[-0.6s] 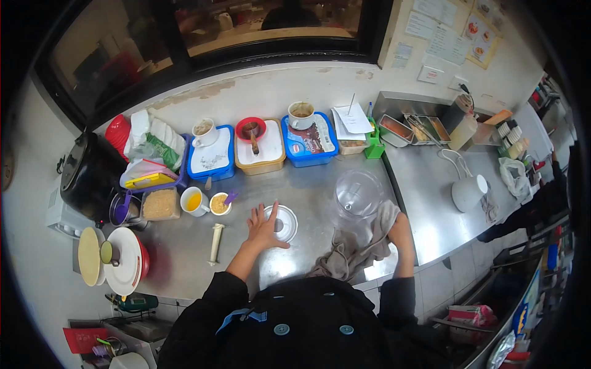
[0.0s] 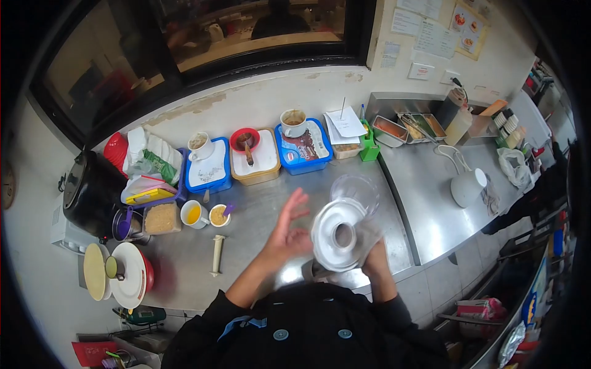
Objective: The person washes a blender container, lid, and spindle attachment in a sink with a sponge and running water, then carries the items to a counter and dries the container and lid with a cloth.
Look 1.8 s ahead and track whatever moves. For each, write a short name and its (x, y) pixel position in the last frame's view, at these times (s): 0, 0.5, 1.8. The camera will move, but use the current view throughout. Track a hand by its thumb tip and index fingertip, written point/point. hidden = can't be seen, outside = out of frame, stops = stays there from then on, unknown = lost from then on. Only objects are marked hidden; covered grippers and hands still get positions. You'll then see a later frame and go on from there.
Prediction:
white round blender lid: (340, 235) (452, 231) (388, 237)
gray drying cloth: (362, 244) (382, 260) (355, 271)
left hand: (320, 254)/(308, 196) (311, 267)/(311, 262) (328, 288)/(334, 279)
right hand: (357, 229)/(355, 221) (431, 225)/(426, 208) (413, 237)/(409, 228)

